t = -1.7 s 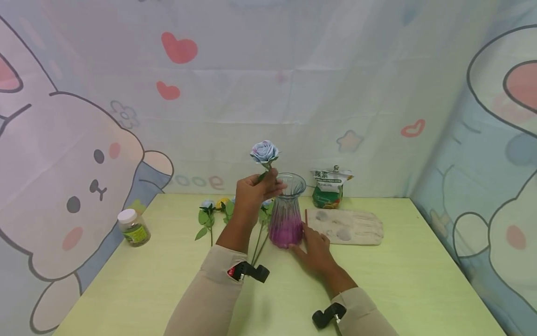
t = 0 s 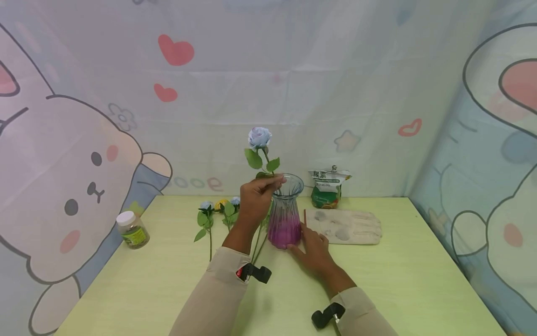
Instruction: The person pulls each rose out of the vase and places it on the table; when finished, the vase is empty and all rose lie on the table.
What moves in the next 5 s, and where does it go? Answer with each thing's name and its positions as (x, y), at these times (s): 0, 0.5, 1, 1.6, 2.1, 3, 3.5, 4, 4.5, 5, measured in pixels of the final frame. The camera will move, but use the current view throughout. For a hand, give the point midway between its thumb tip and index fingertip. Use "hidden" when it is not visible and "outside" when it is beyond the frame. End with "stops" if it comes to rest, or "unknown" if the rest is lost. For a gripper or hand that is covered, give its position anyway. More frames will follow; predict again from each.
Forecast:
light blue rose: (271, 170) (266, 169) (247, 168) (236, 170) (231, 177) (215, 187) (210, 203) (195, 219) (193, 228) (197, 230)
left hand: (281, 180) (276, 177) (261, 172) (250, 170) (242, 174) (224, 185) (220, 203) (203, 219) (200, 225) (202, 225)

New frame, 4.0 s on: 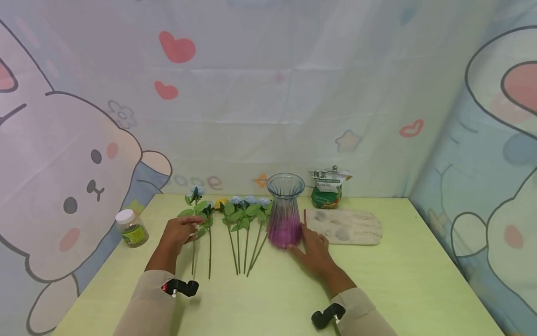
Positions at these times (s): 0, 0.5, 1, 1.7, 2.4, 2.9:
light blue rose: (195, 218) (193, 227) (197, 229) stops

